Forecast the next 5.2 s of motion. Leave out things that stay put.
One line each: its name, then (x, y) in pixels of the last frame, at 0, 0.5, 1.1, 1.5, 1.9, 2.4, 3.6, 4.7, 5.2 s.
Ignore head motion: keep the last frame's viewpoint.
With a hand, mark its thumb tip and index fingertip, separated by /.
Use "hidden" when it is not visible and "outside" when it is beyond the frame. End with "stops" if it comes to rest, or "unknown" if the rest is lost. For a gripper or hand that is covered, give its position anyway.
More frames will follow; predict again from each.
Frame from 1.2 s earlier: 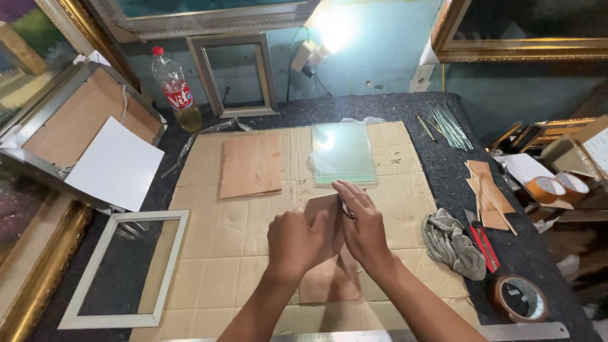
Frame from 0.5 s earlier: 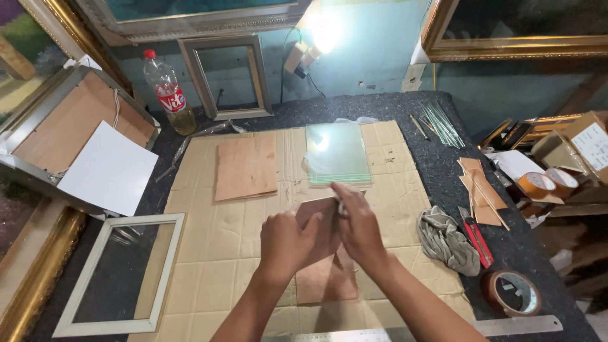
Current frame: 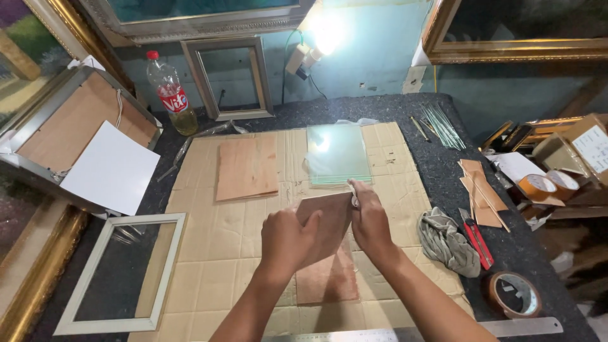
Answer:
small folded piece of sandpaper: (354, 199) (336, 208) (356, 200) (349, 206) (339, 210) (334, 214) (327, 219) (335, 216) (354, 211)
left hand: (313, 209)/(301, 229) (310, 205)/(304, 228) (317, 207)/(307, 228) (316, 212)/(304, 232) (321, 213)/(305, 230) (319, 213)/(305, 231) (325, 215)/(311, 230) (320, 210)/(307, 226) (324, 209)/(307, 224)
right hand: (359, 205)/(351, 181) (345, 212)/(328, 184) (362, 205)/(353, 181) (353, 212)/(339, 185) (347, 210)/(331, 183) (341, 216)/(324, 190) (333, 216)/(315, 196) (341, 216)/(321, 187) (354, 214)/(347, 186)

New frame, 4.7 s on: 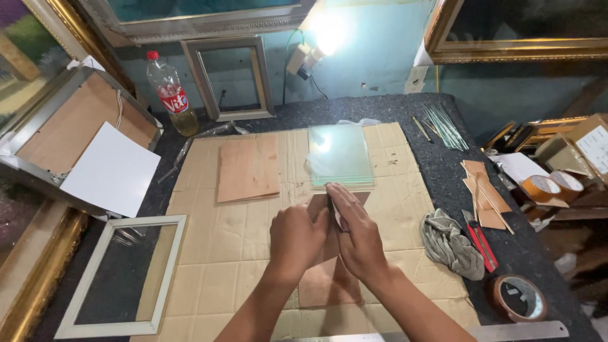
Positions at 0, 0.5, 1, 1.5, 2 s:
small folded piece of sandpaper: (339, 217) (358, 211) (363, 213) (367, 208) (355, 206)
left hand: (324, 211)/(311, 227) (328, 210)/(311, 225) (328, 209)/(311, 227) (324, 208)/(308, 228) (337, 211)/(317, 224)
right hand: (346, 217)/(325, 188) (358, 214)/(351, 186) (362, 217)/(353, 190) (371, 216)/(367, 189) (361, 213)/(347, 188)

